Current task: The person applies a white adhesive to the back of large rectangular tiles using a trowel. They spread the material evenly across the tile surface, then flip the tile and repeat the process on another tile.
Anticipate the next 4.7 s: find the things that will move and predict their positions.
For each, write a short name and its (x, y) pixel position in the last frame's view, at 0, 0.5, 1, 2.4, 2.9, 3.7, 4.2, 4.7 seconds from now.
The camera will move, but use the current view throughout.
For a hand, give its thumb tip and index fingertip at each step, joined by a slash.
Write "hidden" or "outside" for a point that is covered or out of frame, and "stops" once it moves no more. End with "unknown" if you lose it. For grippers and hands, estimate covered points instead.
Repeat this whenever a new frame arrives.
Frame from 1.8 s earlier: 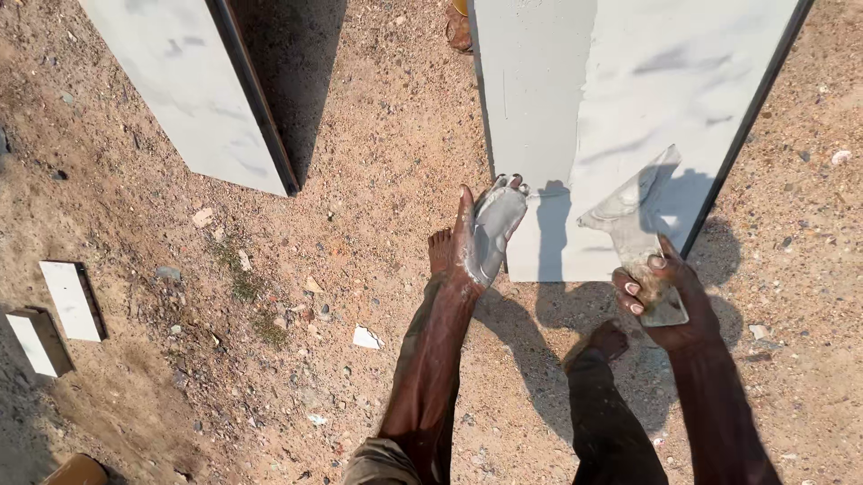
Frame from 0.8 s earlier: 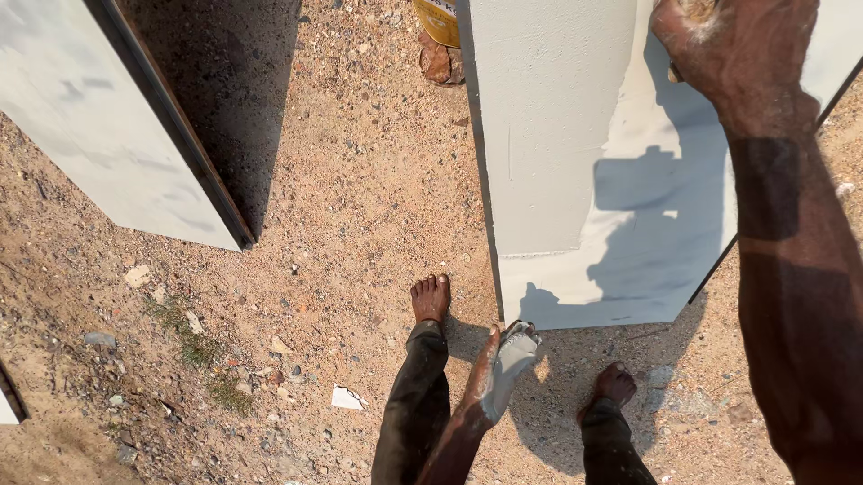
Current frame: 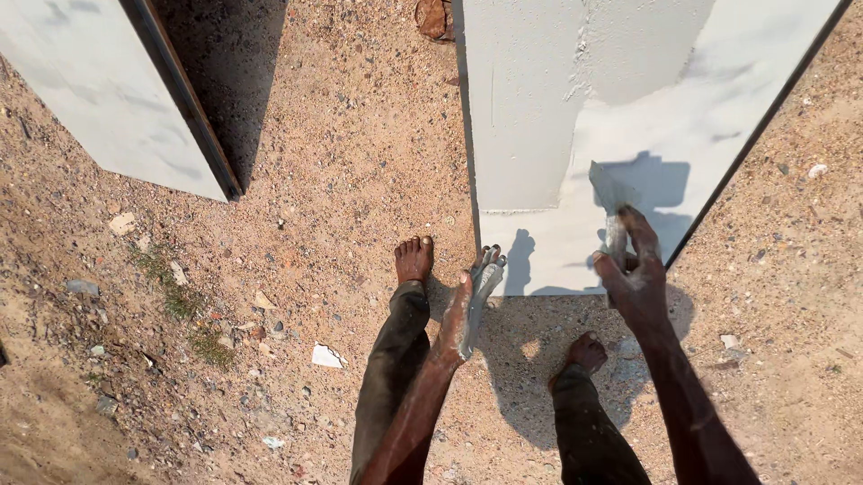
wide T-shaped putty scraper: (614, 222) (567, 420) outside (591, 276) (493, 360) (542, 280) (493, 226) (456, 21)
left hand: (464, 286)/(486, 268) (516, 317)/(522, 317) (480, 279)/(494, 272) (473, 301)/(487, 296) (436, 293)/(479, 273) (392, 300)/(430, 273) (389, 301)/(414, 278) (393, 286)/(417, 259)
right hand: (601, 263)/(629, 219) (604, 400)/(551, 407) outside (568, 301)/(601, 265) (490, 406)/(496, 352) (555, 314)/(539, 277) (544, 219)/(503, 210) (479, 126)/(472, 24)

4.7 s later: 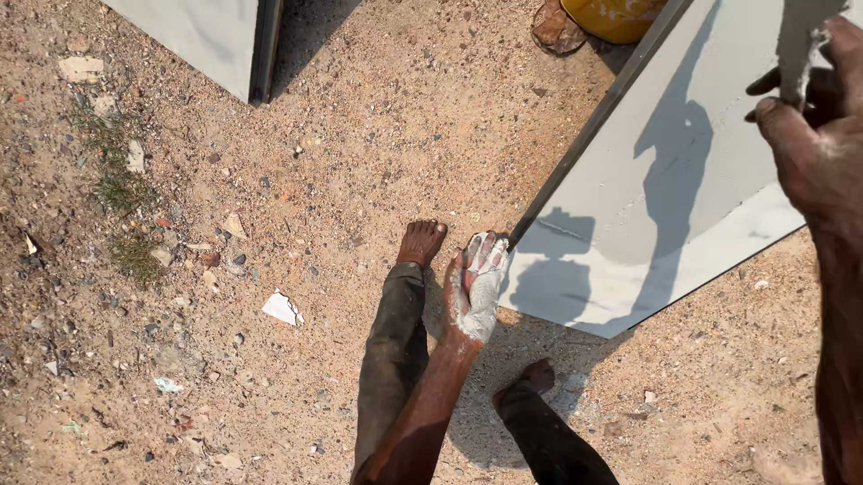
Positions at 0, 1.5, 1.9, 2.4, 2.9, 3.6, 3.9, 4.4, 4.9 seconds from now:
wide T-shaped putty scraper: (801, 40) outside (610, 294) (617, 305) (797, 5) (768, 25) (707, 94) (569, 254) (717, 384)
left hand: (453, 254)/(478, 235) (470, 221)/(496, 213) (477, 222)/(528, 220) (481, 226)/(522, 223) (485, 221)/(514, 218) (484, 222)/(511, 219) (477, 218)/(502, 216) (461, 248)/(481, 242) (581, 274)/(617, 289)
right hand: (747, 141)/(807, 50) outside (601, 336)/(593, 309) (606, 333)/(614, 301) (753, 47)/outside (735, 45)/(791, 13) (655, 148)/(710, 104) (539, 283)/(571, 255) (728, 435)/(693, 364)

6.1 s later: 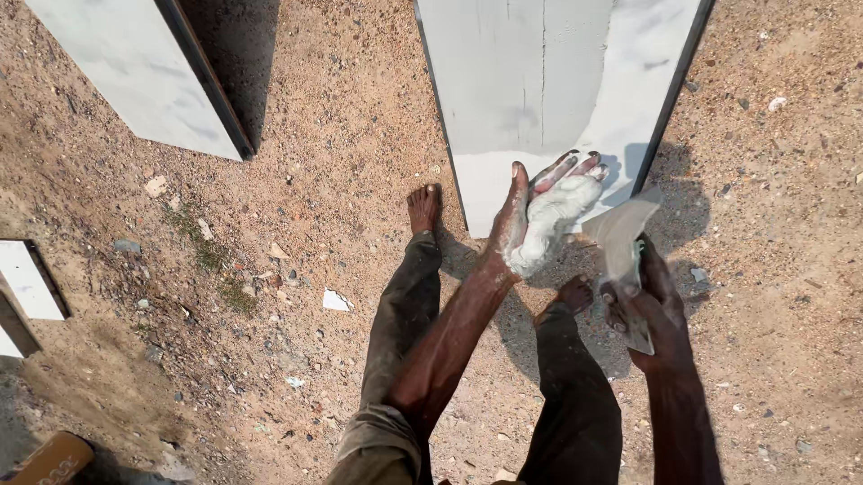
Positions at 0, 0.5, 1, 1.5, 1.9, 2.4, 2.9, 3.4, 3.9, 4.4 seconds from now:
wide T-shaped putty scraper: (624, 256) (628, 169) (657, 77) outside outside outside (659, 30) (563, 249) (616, 116) outside
left hand: (492, 179)/(567, 172) (439, 147)/(494, 143) (461, 214)/(488, 224) (464, 214)/(492, 223) (475, 210)/(500, 220) (471, 206)/(496, 215) (460, 196)/(491, 193) (486, 207)/(524, 216) (492, 210)/(515, 210) (477, 188)/(498, 197)
right hand: (628, 297)/(626, 252) (636, 194)/(623, 158) outside unknown

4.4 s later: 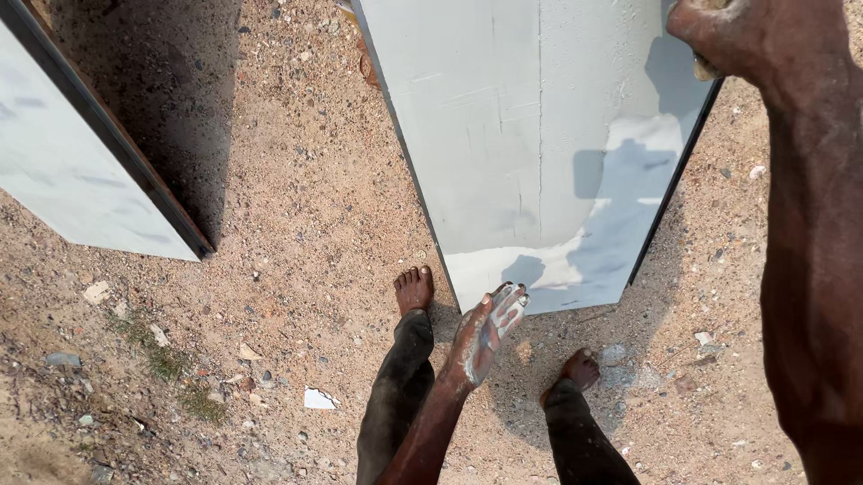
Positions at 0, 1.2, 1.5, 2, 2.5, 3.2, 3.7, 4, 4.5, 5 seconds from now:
wide T-shaped putty scraper: (708, 11) (545, 388) (534, 379) (598, 1) outside (570, 194) (629, 377) (578, 371) (597, 339) (622, 216)
left hand: (486, 301)/(505, 294) (500, 318)/(541, 321) (458, 323)/(500, 302) (458, 292)/(485, 277) (446, 283)/(475, 271) (431, 305)/(460, 287) (492, 329)/(510, 315) (501, 318)/(544, 314) (434, 296)/(468, 292) (443, 282)/(481, 283)
right hand: (674, 39)/outside (553, 433)/(563, 374) (539, 429)/(543, 374) (578, 97)/(623, 7) (563, 39)/outside (556, 247)/(574, 200) (650, 421)/(620, 366) (577, 435)/(580, 381) (589, 378)/(582, 333) (610, 269)/(622, 217)

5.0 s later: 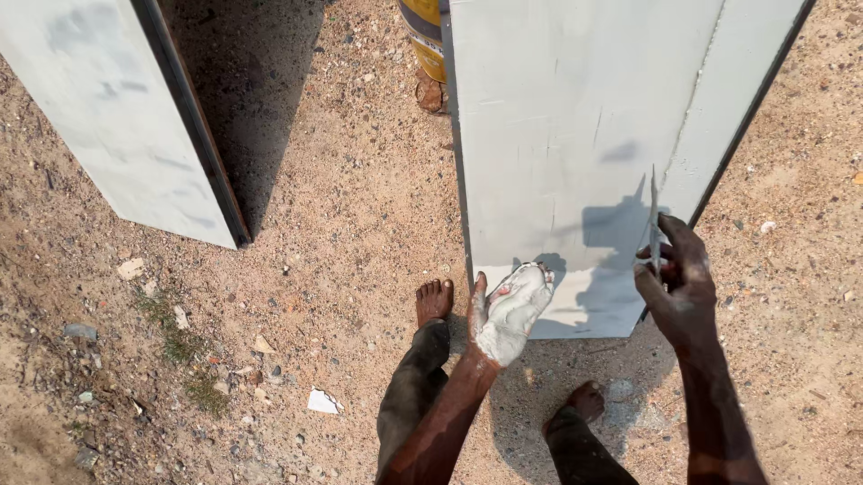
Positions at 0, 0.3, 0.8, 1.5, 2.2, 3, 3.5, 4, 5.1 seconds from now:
wide T-shaped putty scraper: (654, 226) (472, 33) outside (724, 32) (647, 214) (747, 447) (637, 369) hidden outside
left hand: (480, 278)/(514, 284) (493, 272)/(531, 276) (500, 272)/(531, 278) (496, 273)/(528, 279) (481, 293)/(509, 294) (544, 345)/(609, 344) (519, 312)/(601, 299) (417, 359)/(467, 354) outside
right hand: (639, 272)/(653, 227) (524, 98)/(499, 29) (836, 69)/outside (702, 70)/(759, 14) (627, 257)/(651, 219) outside/(712, 444) (630, 406)/(644, 353) unknown

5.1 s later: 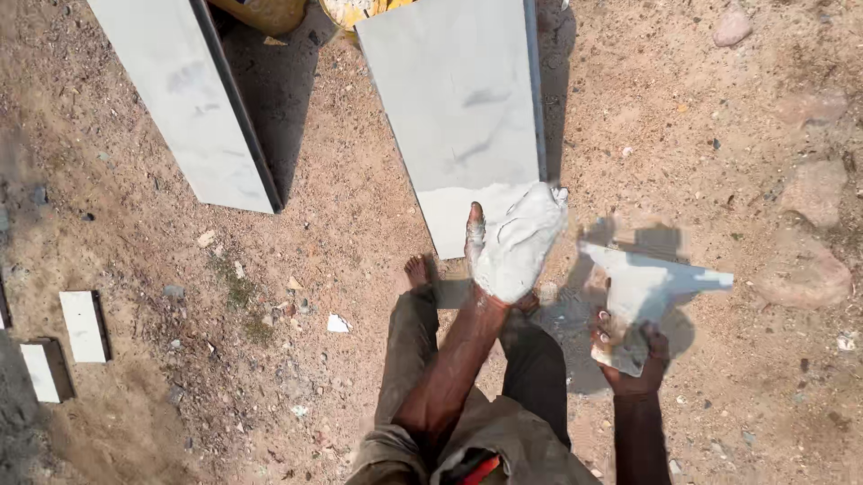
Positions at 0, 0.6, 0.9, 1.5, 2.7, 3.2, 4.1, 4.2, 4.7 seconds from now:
wide T-shaped putty scraper: (638, 296) (658, 294) (804, 307) outside (516, 118) (669, 182) (516, 220) (512, 218) (507, 215)
left hand: (473, 211)/(537, 201) (538, 178)/(614, 149) (749, 126)/(748, 83) outside (610, 296)/(527, 237) (617, 284)/(585, 261) (623, 178)/(594, 168) (622, 179)/(594, 167) (623, 190)/(593, 177)
right hand: (647, 326)/(635, 309) (706, 304)/(643, 285) outside/(742, 293) outside (528, 24)/(512, 105) (699, 139)/(651, 188) (513, 209)/(510, 224) (510, 210)/(505, 219) (508, 206)/(498, 206)

